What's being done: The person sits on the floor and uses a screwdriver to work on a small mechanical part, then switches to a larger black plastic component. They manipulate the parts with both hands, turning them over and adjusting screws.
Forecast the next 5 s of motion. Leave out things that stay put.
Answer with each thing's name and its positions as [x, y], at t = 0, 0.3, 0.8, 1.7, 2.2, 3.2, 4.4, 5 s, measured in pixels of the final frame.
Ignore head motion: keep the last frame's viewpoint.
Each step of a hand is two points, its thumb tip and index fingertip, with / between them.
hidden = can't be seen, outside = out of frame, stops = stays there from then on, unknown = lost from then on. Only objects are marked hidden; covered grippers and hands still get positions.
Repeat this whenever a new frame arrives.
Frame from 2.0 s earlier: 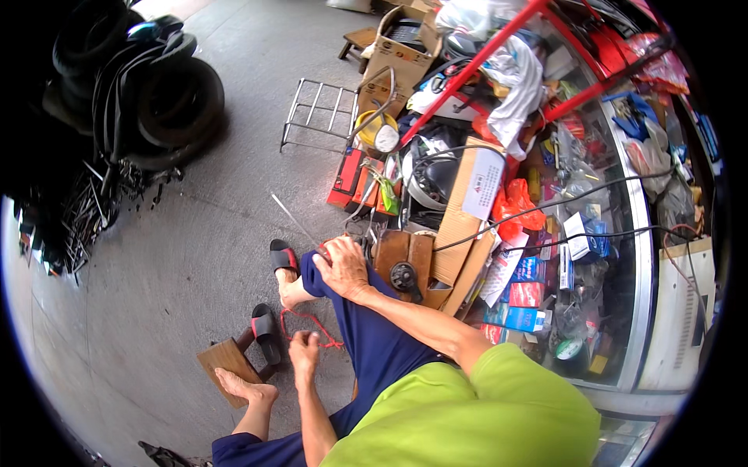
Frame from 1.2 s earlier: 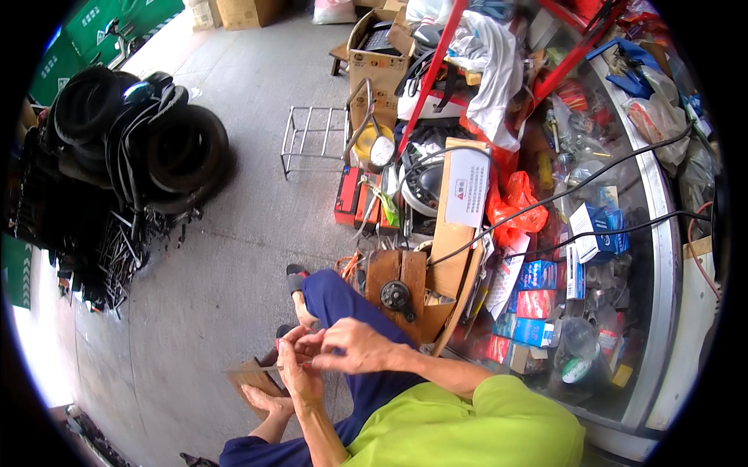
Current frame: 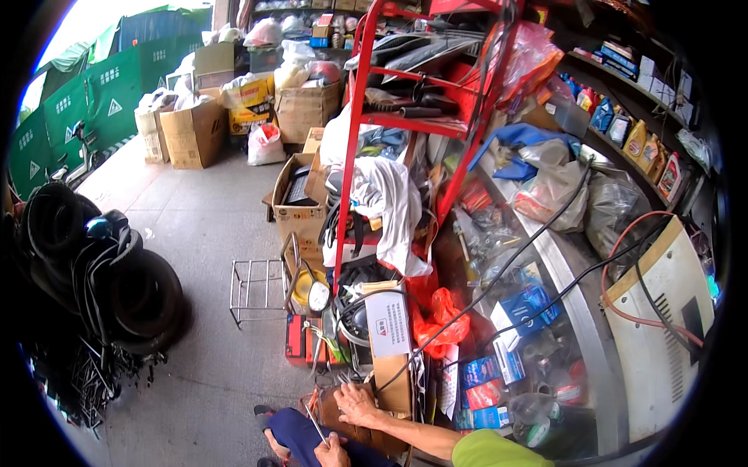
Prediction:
red-handled screwdriver: [326, 442] [322, 440] [318, 443] [318, 444] [325, 443] [318, 388] [318, 386] [312, 388]
left hand: [333, 431]/[346, 439] [330, 432]/[343, 440] [326, 434]/[339, 442] [327, 435]/[340, 443] [329, 432]/[343, 442] [325, 388]/[320, 396] [322, 387]/[319, 395] [316, 390]/[316, 397]
right hand: [342, 417]/[341, 396] [338, 414]/[336, 393] [337, 412]/[335, 393] [337, 410]/[334, 394] [345, 423]/[342, 401] [303, 359]/[309, 350] [356, 337]/[363, 345] [394, 320]/[401, 328]

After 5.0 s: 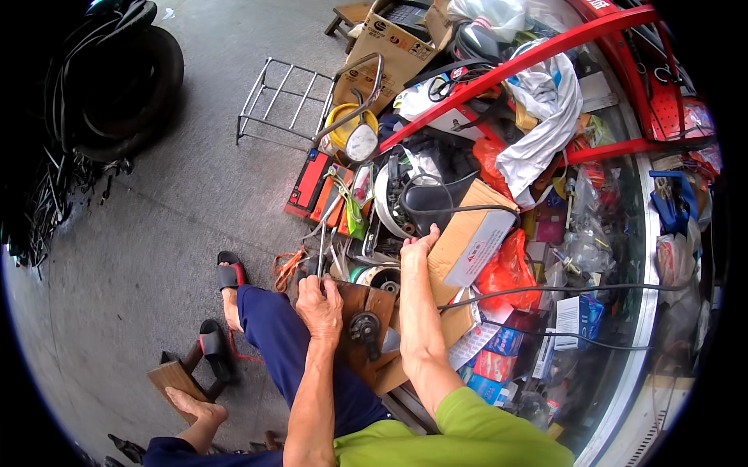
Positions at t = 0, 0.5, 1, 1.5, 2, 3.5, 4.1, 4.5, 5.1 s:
red-handled screwdriver: [320, 273] [316, 282] [304, 326] [166, 430] outside outside outside outside outside
black bicycle saddle with green trim: [435, 204] [426, 188] [357, 268] outside outside outside outside outside outside
left hand: [325, 277]/[321, 287] [329, 285]/[326, 301] [318, 312]/[328, 318] [178, 439]/[182, 406] outside outside outside outside outside
right hand: [435, 220]/[431, 229] [439, 195]/[435, 193] [384, 258]/[359, 264] [308, 436]/[271, 428] outside outside outside outside outside

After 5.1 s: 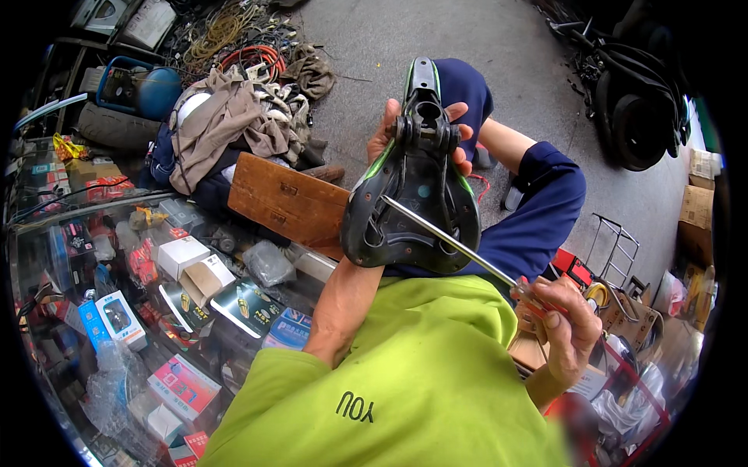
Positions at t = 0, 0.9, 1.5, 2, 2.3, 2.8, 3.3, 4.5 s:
red-handled screwdriver: [485, 265] [492, 275] [545, 295] [517, 313] [530, 311] [576, 304] [574, 275] [563, 238]
black bicycle saddle with green trim: [416, 181] [428, 174] [419, 182] [417, 179] [415, 182] [406, 183] [432, 205] [415, 155]
left hand: [388, 101]/[466, 110] [408, 96]/[474, 110] [389, 87]/[464, 103] [384, 85]/[456, 104] [389, 95]/[458, 109] [314, 148]/[477, 113] [396, 187]/[474, 128] [316, 93]/[330, 89]
right hand: [544, 317]/[539, 288] [543, 321]/[539, 294] [593, 350]/[595, 328] [565, 349]/[569, 329] [585, 342]/[582, 325] [619, 325]/[609, 318] [624, 316]/[614, 304] [607, 279]/[590, 263]

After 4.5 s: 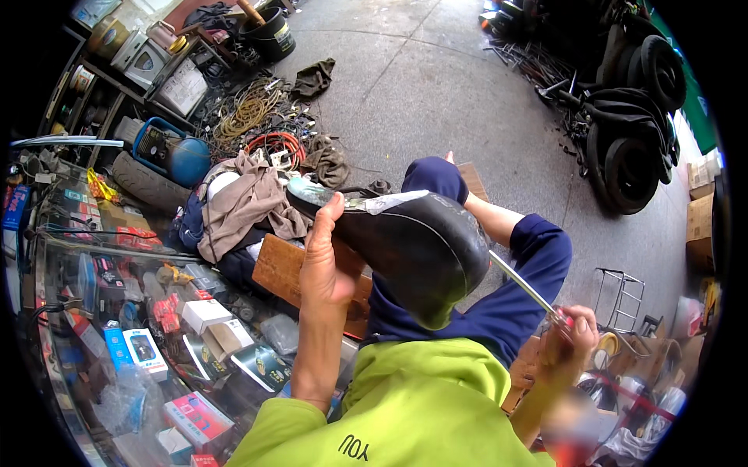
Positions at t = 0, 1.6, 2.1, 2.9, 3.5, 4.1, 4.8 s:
red-handled screwdriver: [534, 294] [535, 318] [482, 334] [470, 325] [455, 326] [478, 337] [484, 338]
black bicycle saddle with green trim: [403, 243] [347, 263] [376, 261] [403, 269] [406, 272] [423, 268] [422, 271]
left hand: [331, 198]/[341, 193] [323, 198]/[362, 178] [364, 204]/[411, 188] [392, 201]/[449, 197] [402, 205]/[452, 206] [431, 212]/[462, 224] [444, 220]/[464, 228]
right hand: [579, 320]/[563, 311] [577, 334]/[561, 330] [541, 345]/[531, 340] [527, 348]/[526, 335] [500, 344]/[501, 331] [522, 361]/[525, 344] [510, 368]/[514, 345]

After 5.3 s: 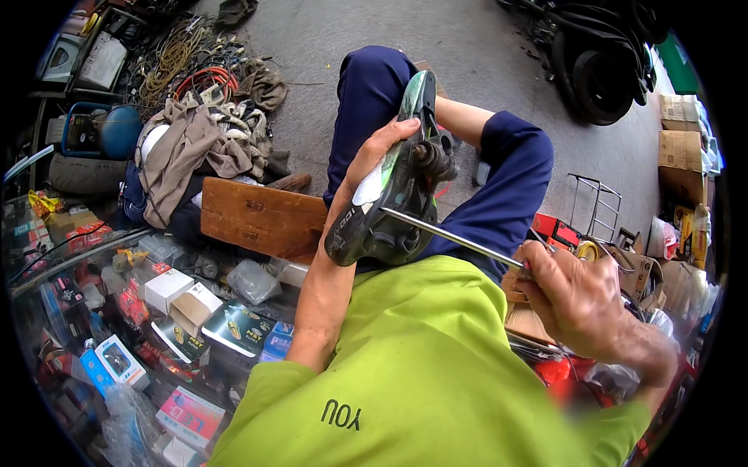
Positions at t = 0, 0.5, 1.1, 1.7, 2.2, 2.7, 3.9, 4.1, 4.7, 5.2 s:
red-handled screwdriver: [491, 253] [489, 229] [498, 220] [435, 269] [432, 268] [425, 256] hidden hidden [478, 238] [487, 209]
black bicycle saddle with green trim: [395, 181] [384, 168] [385, 156] [379, 162] [403, 152] [390, 153] [363, 120] [366, 128] [385, 155] [382, 161]
left hand: [411, 120]/[432, 130] [359, 99]/[410, 89] [332, 98]/[364, 77] [311, 94]/[354, 94] [357, 83]/[388, 87] [331, 89]/[363, 93] [328, 105]/[352, 105] [328, 115]/[351, 112] [325, 94]/[357, 98] [316, 90]/[352, 94]
right hand: [526, 285]/[528, 254] [524, 269]/[544, 244] [532, 241]/[573, 157] [448, 315]/[495, 288] [446, 362]/[522, 268] [599, 361]/[526, 327] [463, 138]/[433, 196] [484, 146]/[455, 209] [647, 244]/[577, 267] [634, 205]/[569, 232]

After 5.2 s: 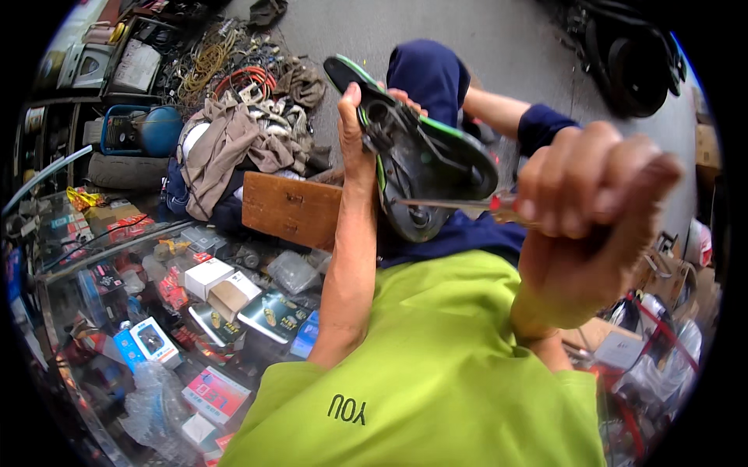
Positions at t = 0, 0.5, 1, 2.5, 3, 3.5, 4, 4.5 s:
red-handled screwdriver: [497, 205] [518, 211] [503, 246] [503, 246] [521, 231] [576, 239] [471, 219] [450, 215]
black bicycle saddle with green trim: [415, 155] [421, 159] [418, 149] [416, 149] [420, 150] [418, 149] [423, 142] [422, 143]
left hand: [346, 86]/[383, 89] [358, 93]/[392, 93] [356, 90]/[391, 96] [352, 93]/[384, 96] [336, 98]/[376, 95] [336, 100]/[376, 97] [338, 106]/[376, 100] [341, 106]/[373, 99]
right hand: [656, 207]/[585, 234] [575, 172]/[587, 173] [530, 265]/[569, 258] [529, 266]/[580, 231] [560, 249]/[595, 222] [642, 253]/[647, 256] [450, 211]/[451, 192] [442, 211]/[437, 197]

